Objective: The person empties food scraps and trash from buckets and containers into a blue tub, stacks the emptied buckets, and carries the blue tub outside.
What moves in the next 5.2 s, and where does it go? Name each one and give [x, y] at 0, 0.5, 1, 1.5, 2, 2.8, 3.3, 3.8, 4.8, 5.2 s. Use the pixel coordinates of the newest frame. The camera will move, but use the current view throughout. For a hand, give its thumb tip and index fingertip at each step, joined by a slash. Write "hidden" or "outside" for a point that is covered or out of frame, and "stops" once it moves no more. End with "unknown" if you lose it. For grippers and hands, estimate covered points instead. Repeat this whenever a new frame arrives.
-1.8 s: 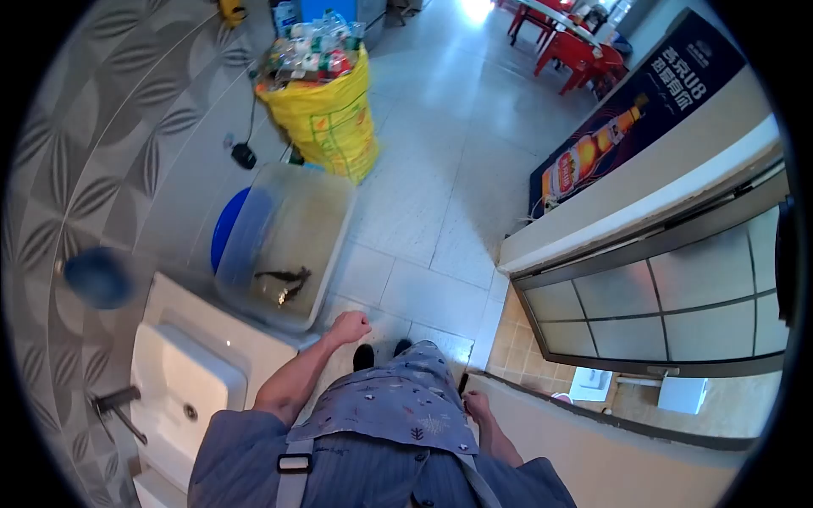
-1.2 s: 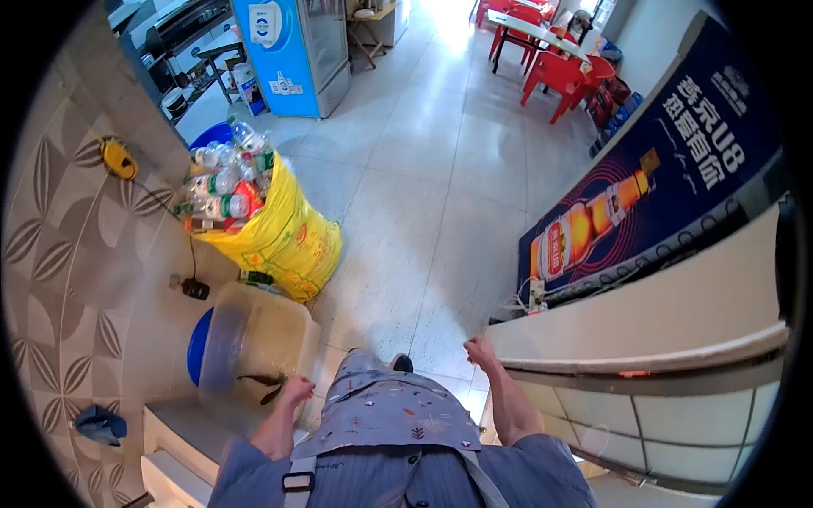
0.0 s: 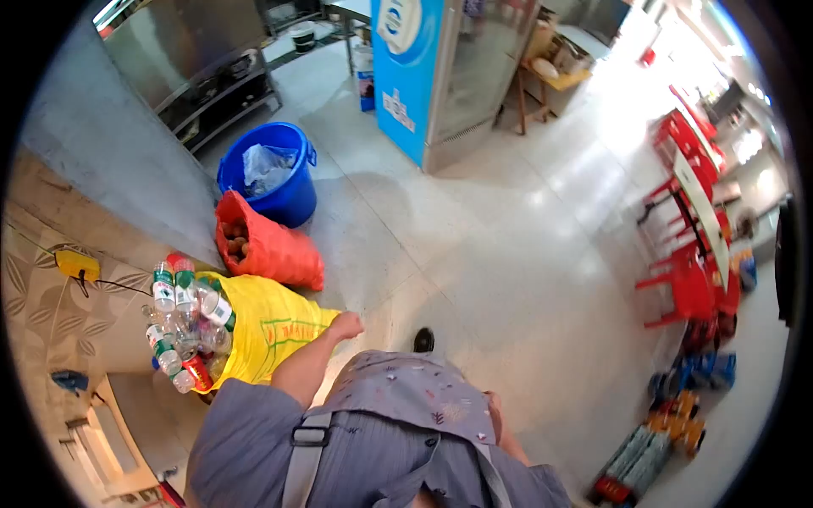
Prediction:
left hand: [359, 331]/[355, 333] [321, 284]/[321, 290] [317, 144]/[316, 150] [293, 139]/[293, 140] [288, 105]/[285, 108] [282, 40]/[280, 41] [284, 30]/[282, 33] [306, 3]/[304, 4] outside outside
right hand: [476, 394]/[475, 399] [452, 217]/[453, 221] [419, 166]/[419, 169] [371, 86]/[374, 88] [340, 66]/[343, 68] [318, 25]/[321, 28] [314, 7]/[314, 10] [337, 7]/[337, 9] outside outside

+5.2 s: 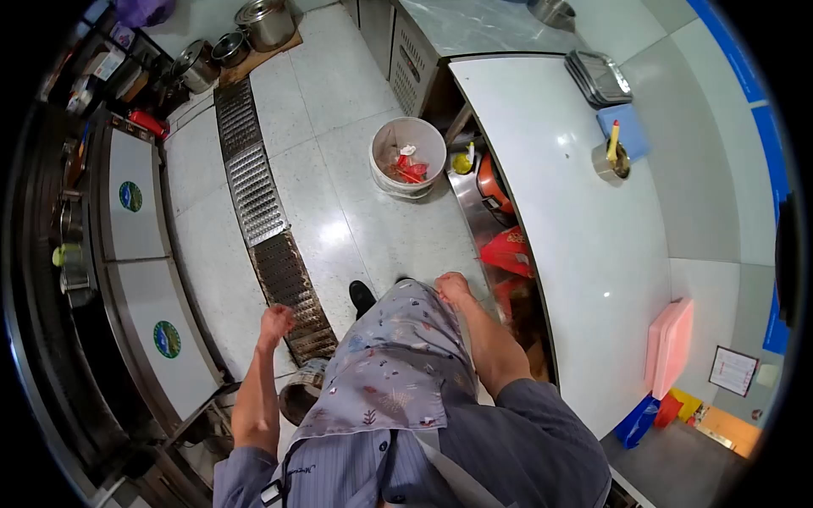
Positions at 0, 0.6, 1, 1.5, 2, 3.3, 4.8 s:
white plastic bucket with green label: [408, 159] [408, 159] [408, 157] [428, 190] [452, 345] [434, 207] [443, 162]
left hand: [290, 310]/[292, 315] [333, 236]/[331, 246] [340, 222]/[337, 230] [321, 208]/[318, 214] [324, 193]/[318, 194] [387, 207]/[385, 209] [411, 176]/[410, 180]
right hand: [435, 282]/[437, 284] [416, 180]/[416, 191] [414, 182]/[414, 187] [436, 225]/[433, 230] [429, 381]/[425, 383] [530, 276]/[546, 283] [540, 143]/[556, 131]

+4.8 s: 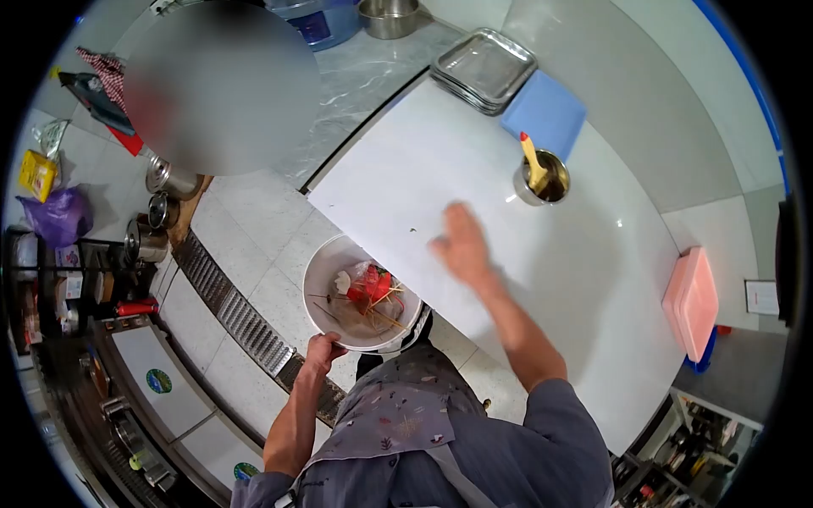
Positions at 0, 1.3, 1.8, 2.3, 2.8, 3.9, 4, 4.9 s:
white plastic bucket with green label: [362, 295] [354, 297] [365, 301] [367, 305] [359, 305] [518, 459] [531, 486] [612, 496]
left hand: [338, 334]/[340, 334] [336, 343]/[338, 340] [348, 345]/[348, 343] [341, 346]/[343, 344] [326, 338]/[326, 339] [490, 456]/[489, 452] [503, 467]/[501, 463] [600, 479]/[597, 479]
right hand: [437, 241]/[450, 211] [388, 163]/[397, 128] [428, 174]/[443, 146] [395, 261]/[413, 229] [338, 336]/[343, 314] outside outside outside

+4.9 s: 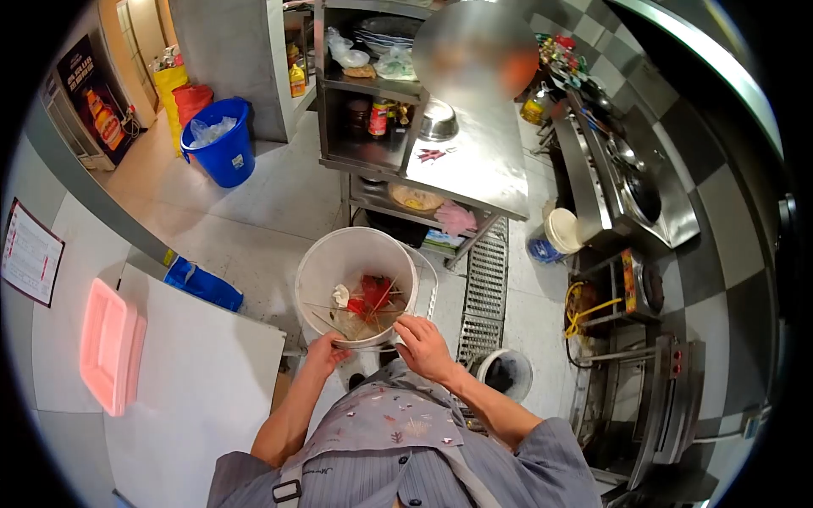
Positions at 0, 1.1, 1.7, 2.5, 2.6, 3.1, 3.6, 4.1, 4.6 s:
white plastic bucket with green label: [358, 287] [301, 229] [371, 215] [371, 244] [369, 248] [374, 248] [393, 248] [360, 236] [257, 207]
small round translucent plastic lid: hidden [462, 87] [462, 87] [460, 89] [463, 93] [483, 130] [429, 204] hidden hidden
left hand: [338, 335]/[341, 336] [296, 253]/[301, 254] [389, 239]/[377, 233] [390, 264]/[381, 264] [378, 265]/[377, 267] [383, 274]/[382, 273] [397, 282]/[399, 285] [364, 282]/[364, 286] [264, 245]/[269, 250]
right hand: [402, 346]/[399, 325] [477, 135]/[473, 139] [468, 97]/[475, 96] [457, 94]/[460, 80] [461, 98]/[463, 83] [485, 135]/[483, 119] [436, 216]/[426, 183] [411, 244]/[397, 224] [292, 226]/[277, 216]

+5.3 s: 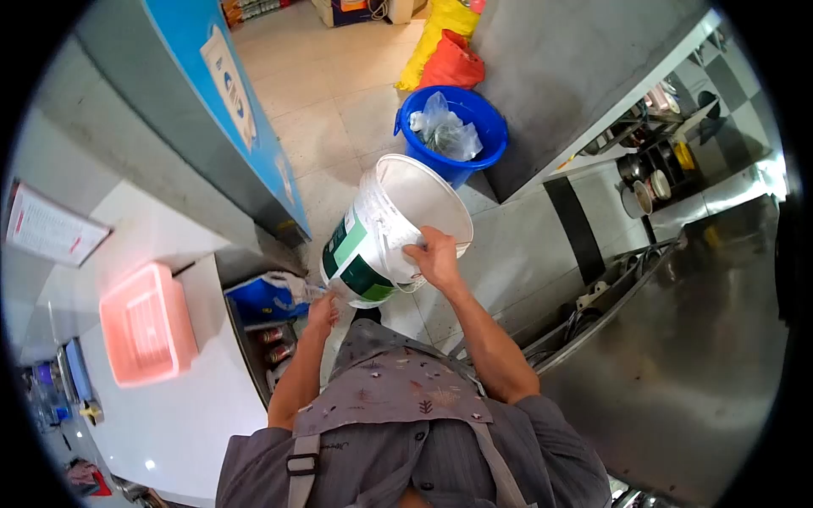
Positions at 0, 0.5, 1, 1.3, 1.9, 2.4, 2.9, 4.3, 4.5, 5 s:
white plastic bucket with green label: [391, 231] [386, 139] [418, 101] [436, 110] [516, 168] [492, 265] [462, 278] [415, 372] [419, 397] [440, 462]
left hand: [332, 290]/[335, 296] [320, 182]/[318, 189] [353, 126]/[350, 133] [356, 128]/[355, 146] [460, 109]/[453, 136] [454, 210]/[454, 221] [445, 245]/[441, 250] [381, 377]/[380, 375] [388, 410]/[389, 401] [403, 490]/[405, 482]
right hand: [408, 249]/[418, 240] [432, 134]/[435, 132] [455, 92]/[456, 92] [447, 97]/[458, 94] [473, 152]/[479, 154] [460, 253]/[465, 251] [443, 408]/[447, 404] [491, 495]/[493, 489] [524, 505]/[528, 501] outside/[563, 507]

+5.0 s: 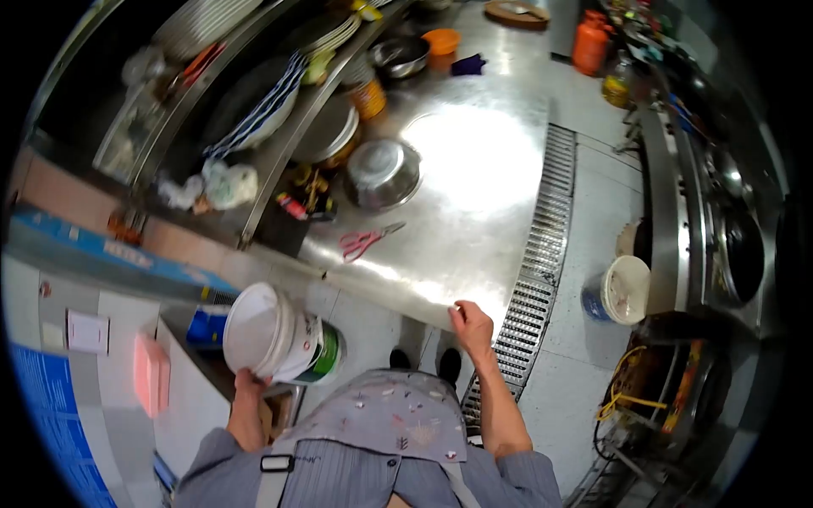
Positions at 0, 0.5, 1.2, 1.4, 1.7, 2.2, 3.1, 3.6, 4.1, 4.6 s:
white plastic bucket with green label: [280, 337] [293, 359] [302, 354] [309, 358] [316, 360] [305, 355] [257, 345] [203, 315] [180, 270] [184, 226]
left hand: [248, 366]/[253, 362] [272, 392]/[276, 389] [280, 388]/[282, 378] [297, 392]/[284, 381] [304, 394]/[288, 385] [281, 389]/[285, 381] [248, 374]/[250, 373] [202, 337]/[206, 338] [171, 286]/[179, 291] [196, 271]/[207, 274]
right hand: [452, 309]/[459, 304] [452, 307]/[455, 305] [456, 305]/[458, 303] [459, 307]/[462, 307] [460, 308]/[462, 309] [458, 306]/[461, 305] [299, 366]/[289, 348] [230, 331]/[208, 326] [192, 266]/[184, 260] [175, 221]/[171, 212]

